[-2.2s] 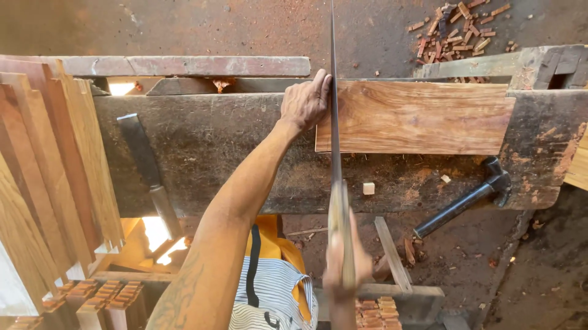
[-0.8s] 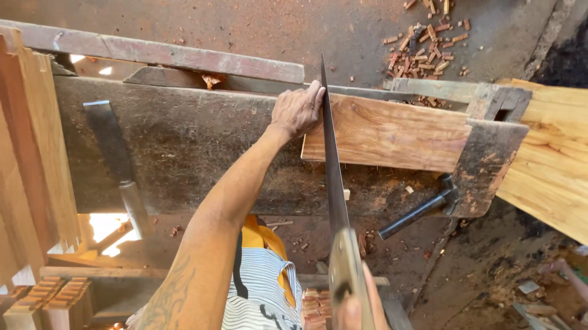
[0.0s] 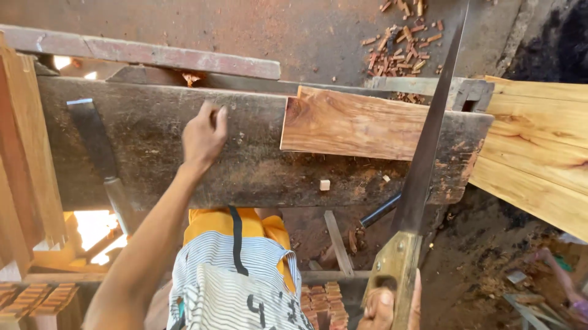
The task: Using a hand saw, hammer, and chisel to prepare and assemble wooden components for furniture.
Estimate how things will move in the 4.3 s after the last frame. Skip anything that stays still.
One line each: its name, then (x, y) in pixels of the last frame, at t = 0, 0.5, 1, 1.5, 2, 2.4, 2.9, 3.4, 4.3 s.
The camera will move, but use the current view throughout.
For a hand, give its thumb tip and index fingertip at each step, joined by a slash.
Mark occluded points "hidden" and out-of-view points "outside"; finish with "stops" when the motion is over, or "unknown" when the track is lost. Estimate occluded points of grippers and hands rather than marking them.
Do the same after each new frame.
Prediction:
hand saw with wooden handle: (418, 188) (468, 263) (460, 296) (432, 217) (370, 173) (364, 163) stops
reddish-brown wooden board: (363, 125) (380, 142) (378, 139) (337, 192) (272, 148) (208, 129) (182, 178) (241, 250) (117, 317)
small reddish wood offcut: (213, 117) (206, 141) stops
left hand: (225, 108)/(220, 111) (317, 161)/(317, 130) (351, 170)/(382, 119) (294, 209)/(309, 192) (224, 179)/(263, 154) (148, 156)/(182, 116) (169, 203)/(200, 163) (229, 311)/(240, 275) outside
right hand: (395, 290)/(419, 270) outside/(464, 327) outside (426, 280)/(446, 268) (325, 237)/(330, 211) (310, 227)/(319, 204) (298, 286)/(319, 240) (302, 270)/(301, 258) (267, 323)/(249, 291)

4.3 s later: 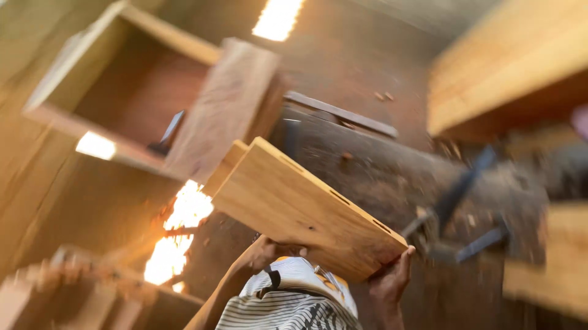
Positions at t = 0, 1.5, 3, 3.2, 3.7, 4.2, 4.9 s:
reddish-brown wooden board: (308, 213) outside (174, 326) outside outside outside outside
left hand: (303, 248)/(309, 240) (307, 291)/(310, 285) (279, 252)/(283, 258) (282, 269)/(287, 271) (283, 308)/(287, 308) (302, 268)/(305, 266) outside
right hand: (414, 252)/(392, 235) outside outside outside outside outside outside

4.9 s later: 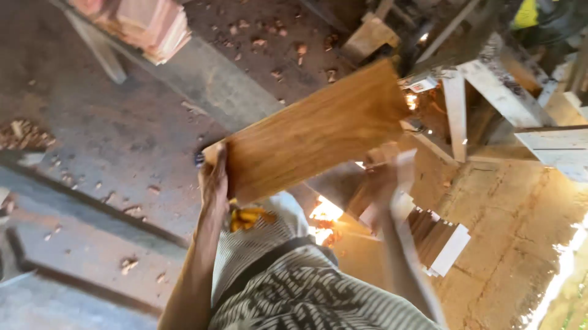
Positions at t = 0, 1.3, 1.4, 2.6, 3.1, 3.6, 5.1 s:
reddish-brown wooden board: (308, 133) (312, 146) (312, 146) hidden hidden hidden hidden
left hand: (230, 148)/(237, 149) (203, 235)/(200, 228) (202, 225)/(198, 218) unknown
right hand: (364, 170)/(366, 150) (313, 161)/(311, 166) (306, 177)/(306, 184) (120, 103)/(132, 97) unknown

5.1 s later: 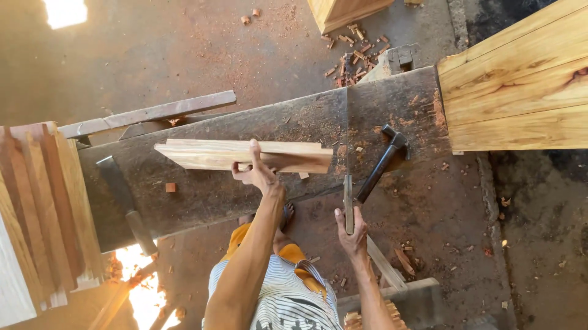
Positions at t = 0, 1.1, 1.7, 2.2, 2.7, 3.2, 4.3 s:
hand saw with wooden handle: (348, 170) (346, 141) (319, 78) (307, 72) (304, 72) (304, 74) (340, 184)
pale wooden board with swirled grain: (244, 156) (242, 110) (243, 101) (242, 86) (241, 85) (243, 84) (251, 90)
left hand: (256, 142)/(236, 160) (282, 161)/(288, 107) (290, 91)/(284, 103) (296, 89)/(288, 92) (296, 88)/(287, 92) (296, 87)/(287, 92) (300, 90)/(292, 97)
right hand: (338, 212)/(343, 219) (346, 195)/(353, 181) (338, 115)/(343, 107) (323, 108)/(329, 100) (320, 107)/(326, 100) (318, 109)/(322, 97) (390, 266)/(390, 249)

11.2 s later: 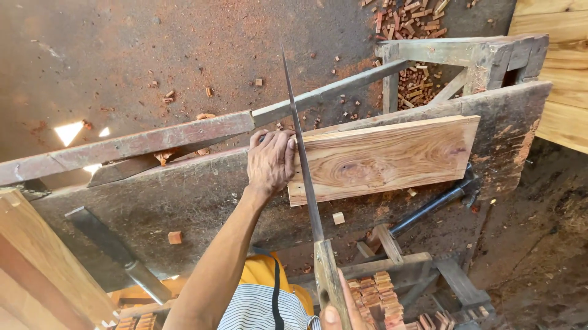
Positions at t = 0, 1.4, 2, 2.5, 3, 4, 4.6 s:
hand saw with wooden handle: (315, 215) (313, 230) (330, 218) (331, 217) (332, 215) (352, 291) (316, 246)
left hand: (291, 140)/(293, 135) (294, 145)/(287, 149) stops
right hand: (331, 304)/(339, 275) (329, 312)/(341, 277) (351, 310)/(359, 276) unknown

